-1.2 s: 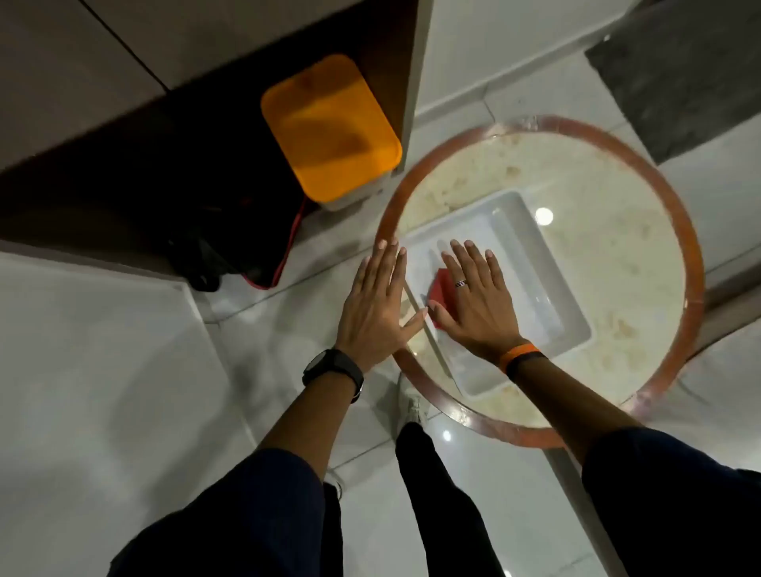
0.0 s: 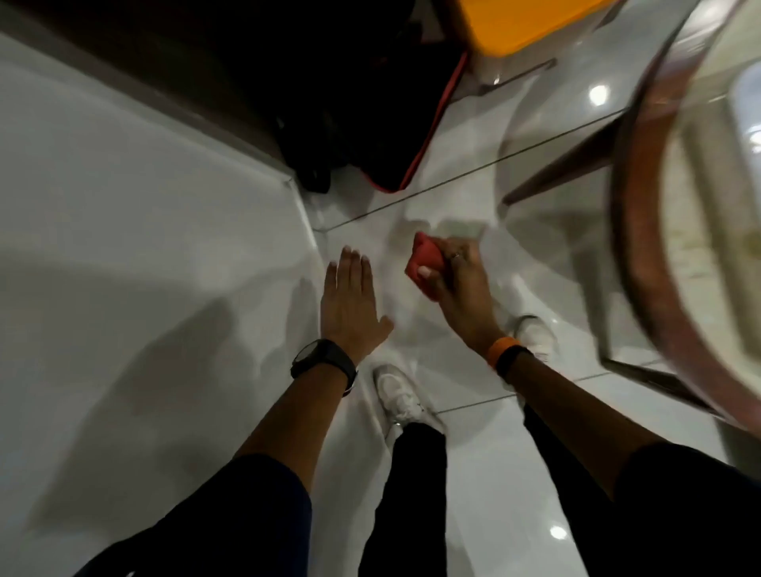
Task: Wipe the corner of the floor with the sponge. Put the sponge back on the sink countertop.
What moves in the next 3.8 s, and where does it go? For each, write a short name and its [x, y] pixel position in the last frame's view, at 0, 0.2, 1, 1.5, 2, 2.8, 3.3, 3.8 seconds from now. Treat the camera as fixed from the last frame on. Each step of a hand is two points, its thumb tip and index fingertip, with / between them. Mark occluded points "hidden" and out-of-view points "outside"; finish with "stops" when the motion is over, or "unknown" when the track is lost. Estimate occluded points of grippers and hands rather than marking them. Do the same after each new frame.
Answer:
red sponge: [424, 263] [376, 297] [333, 286] [347, 325] [339, 303] [346, 324] [381, 329] outside
left hand: [392, 315]/[360, 255] [341, 323]/[321, 274] [321, 295]/[308, 258] [321, 309]/[312, 274] [319, 310]/[308, 266] [326, 323]/[312, 271] [355, 344]/[337, 288] [747, 314]/[698, 189]
right hand: [421, 267]/[432, 252] [370, 292]/[378, 285] [325, 284]/[332, 281] [336, 322]/[339, 326] [338, 302]/[347, 292] [343, 331]/[353, 317] [384, 343]/[384, 324] outside

